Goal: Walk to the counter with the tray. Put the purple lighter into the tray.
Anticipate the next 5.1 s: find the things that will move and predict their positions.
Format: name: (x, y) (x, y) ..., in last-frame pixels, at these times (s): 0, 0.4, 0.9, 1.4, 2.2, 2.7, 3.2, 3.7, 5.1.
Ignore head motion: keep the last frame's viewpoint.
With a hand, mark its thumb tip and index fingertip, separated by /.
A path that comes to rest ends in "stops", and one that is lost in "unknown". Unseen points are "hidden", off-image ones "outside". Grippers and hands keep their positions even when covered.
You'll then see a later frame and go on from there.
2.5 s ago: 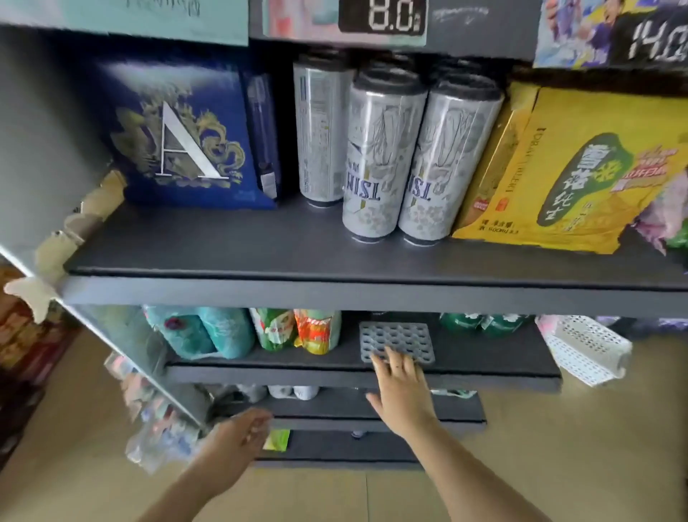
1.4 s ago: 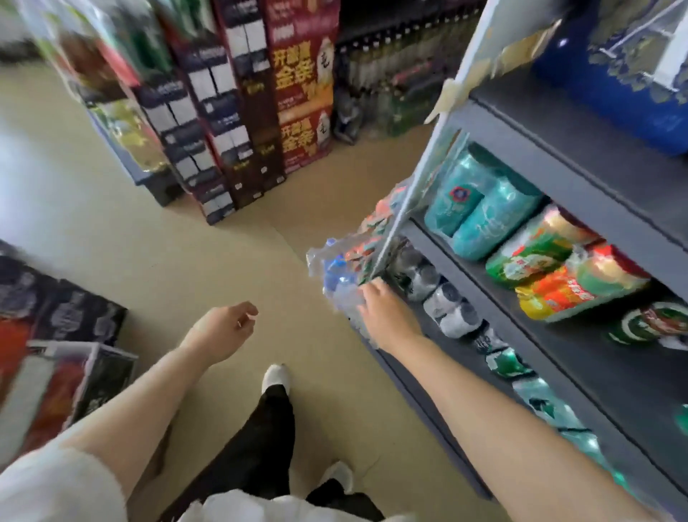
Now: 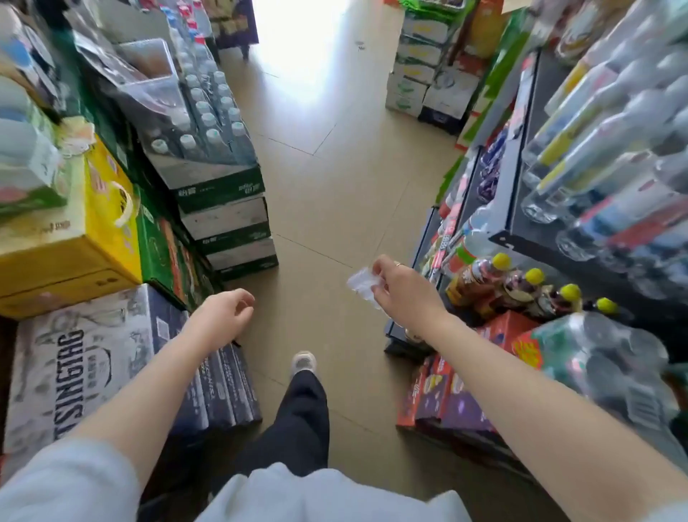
clear plastic tray with oval holes: (368, 286) (348, 145) (362, 52) outside outside outside outside outside outside
left hand: (251, 306)/(254, 299) (284, 133)/(288, 131) (310, 34)/(312, 36) outside/(260, 1) outside outside outside outside outside
right hand: (377, 284)/(376, 274) (357, 142)/(356, 139) (366, 44)/(365, 45) outside outside outside outside outside outside

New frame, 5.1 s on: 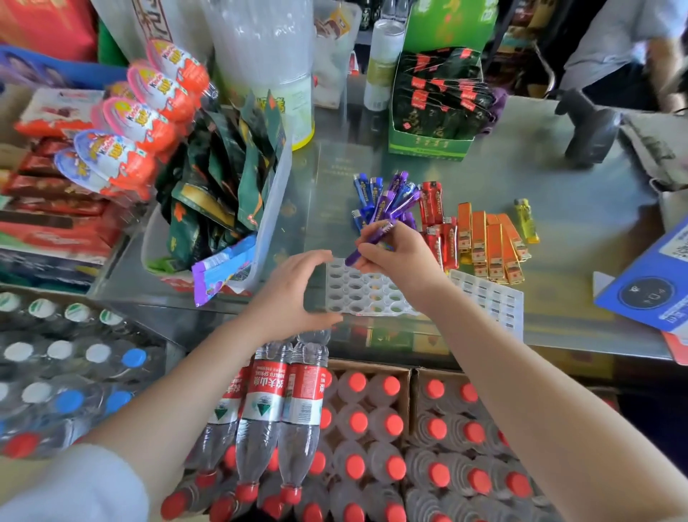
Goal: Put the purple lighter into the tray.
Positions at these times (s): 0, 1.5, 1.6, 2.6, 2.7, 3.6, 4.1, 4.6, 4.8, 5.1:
clear plastic tray with oval holes: (370, 290) (377, 293) (375, 287) (376, 289) (376, 286) (373, 287) (357, 297) (362, 295) (376, 284) (375, 284)
purple lighter: (371, 242) (347, 235) stops
purple lighter: hidden (408, 215) (403, 219) (339, 243) stops
purple lighter: (383, 206) (383, 206) (383, 206) (383, 206) (383, 206) (382, 252) (348, 265) (339, 259) stops
right hand: (361, 248)/(360, 238) (394, 221)/(411, 227) (393, 219)/(408, 226) (377, 237)/(368, 232) (401, 208)/(391, 212) (378, 260)/(378, 255) (345, 269)/(355, 266) (348, 271)/(357, 260) (416, 221)/(409, 223) (404, 213)/(416, 213)

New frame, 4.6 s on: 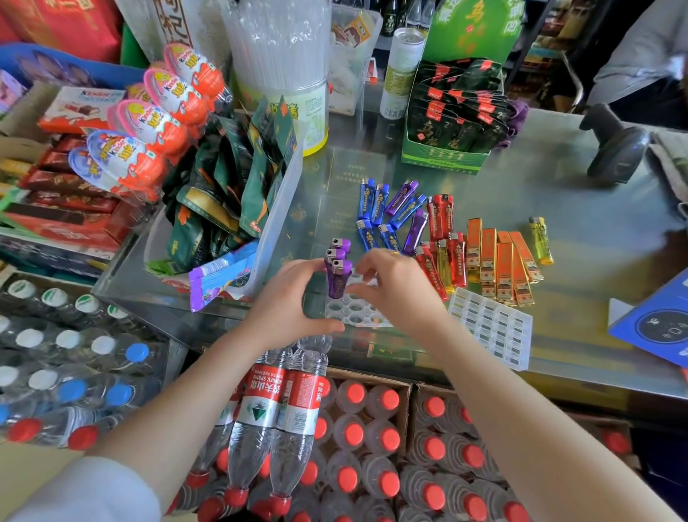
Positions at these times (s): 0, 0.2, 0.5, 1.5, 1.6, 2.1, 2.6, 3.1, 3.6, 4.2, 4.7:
clear plastic tray with oval holes: (362, 308) (377, 298) (376, 298) (350, 315) (345, 316) (349, 317) (381, 298) (382, 296) (383, 296) (379, 298) (379, 282)
purple lighter: (414, 234) (414, 234) (411, 228) (344, 290) (339, 292) (339, 292) (340, 283) stops
purple lighter: (401, 198) (401, 198) (401, 198) (401, 198) (401, 198) (401, 198) (401, 198) (389, 193) (378, 187) (356, 298) (345, 303)
right hand: (349, 282)/(359, 272) (423, 235)/(416, 236) (412, 226)/(425, 226) (339, 293)/(346, 282) (334, 292)/(342, 281) (337, 293)/(362, 282) (387, 242)/(378, 244) (400, 199)/(401, 190) (385, 206)/(382, 201) (351, 310)/(355, 296) (344, 311)/(358, 304)

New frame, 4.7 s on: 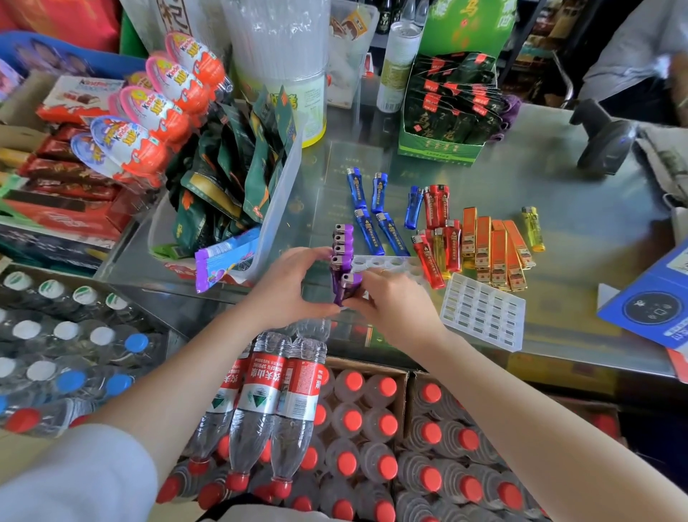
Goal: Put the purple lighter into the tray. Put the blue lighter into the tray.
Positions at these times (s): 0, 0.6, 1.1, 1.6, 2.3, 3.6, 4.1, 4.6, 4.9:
clear plastic tray with oval holes: (378, 268) (372, 288) (380, 283) (377, 285) (377, 287) (372, 284) (367, 284) (378, 269) (376, 268)
blue lighter: (391, 234) (391, 234) (383, 223) (375, 225) (358, 241) (358, 222) stops
left hand: (344, 309)/(335, 252) (342, 302)/(336, 250) (342, 304)/(335, 246) (343, 303)/(338, 248) (343, 303)/(337, 253) (351, 308)/(339, 248) (350, 303)/(340, 248) (341, 290)/(337, 240) (340, 293)/(334, 241)
right hand: (344, 295)/(358, 289) (359, 278)/(366, 268) (392, 231)/(393, 231) (372, 231)/(372, 222) (359, 248)/(362, 242) (364, 255)/(368, 246) (354, 258)/(363, 250) (366, 194)/(360, 191) (352, 189)/(355, 188)

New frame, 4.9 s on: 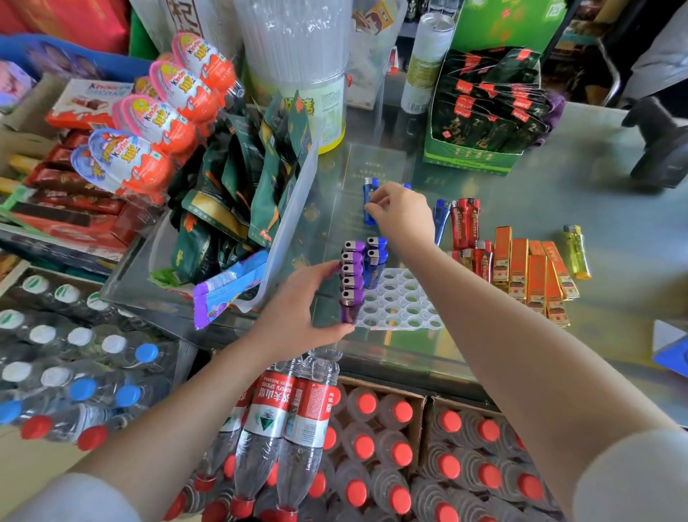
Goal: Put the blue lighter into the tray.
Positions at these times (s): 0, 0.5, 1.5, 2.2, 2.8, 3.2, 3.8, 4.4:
clear plastic tray with oval holes: (394, 298) (397, 300) (378, 315) (384, 313) (398, 299) (400, 299) (384, 311) (389, 303)
blue lighter: (371, 201) (370, 195) (379, 285) stops
blue lighter: (409, 226) (409, 226) (409, 226) (409, 226) (405, 222) (396, 209) (390, 305) (380, 304)
right hand: (371, 202)/(375, 201) (369, 221)/(378, 222) (372, 286)/(386, 280) (379, 288)/(383, 277) (400, 220)/(417, 220) (392, 219)/(397, 219) (379, 302)/(381, 293) (373, 303)/(383, 292)

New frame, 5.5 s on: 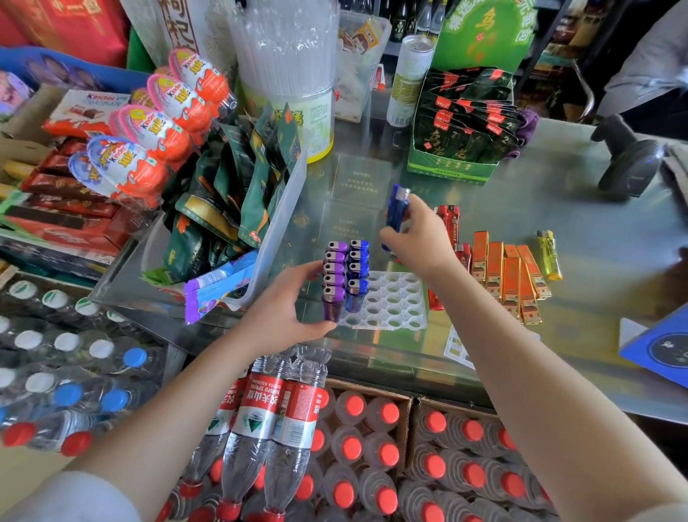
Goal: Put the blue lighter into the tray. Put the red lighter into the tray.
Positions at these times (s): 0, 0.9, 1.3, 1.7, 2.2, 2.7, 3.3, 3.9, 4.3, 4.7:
clear plastic tray with oval holes: (381, 300) (388, 289) (384, 297) (387, 299) (384, 302) (386, 304) (387, 298) (386, 305) (381, 307) (388, 299)
blue lighter: (396, 215) (373, 302) (363, 308) stops
red lighter: (420, 268) (420, 268) (420, 268) (408, 251) (391, 257) (385, 255) stops
red lighter: (441, 230) (441, 230) (441, 230) (441, 230) (441, 230) (441, 230) (424, 218) (395, 267) (382, 269) (382, 272)
right hand: (384, 232)/(390, 221) (357, 314)/(377, 297) (376, 317)/(375, 295) (418, 252)/(416, 251) (383, 264)/(385, 252) (381, 273)/(381, 260) (426, 225)/(434, 226) (389, 277)/(392, 265) (379, 277)/(382, 270) (452, 263)/(454, 256)

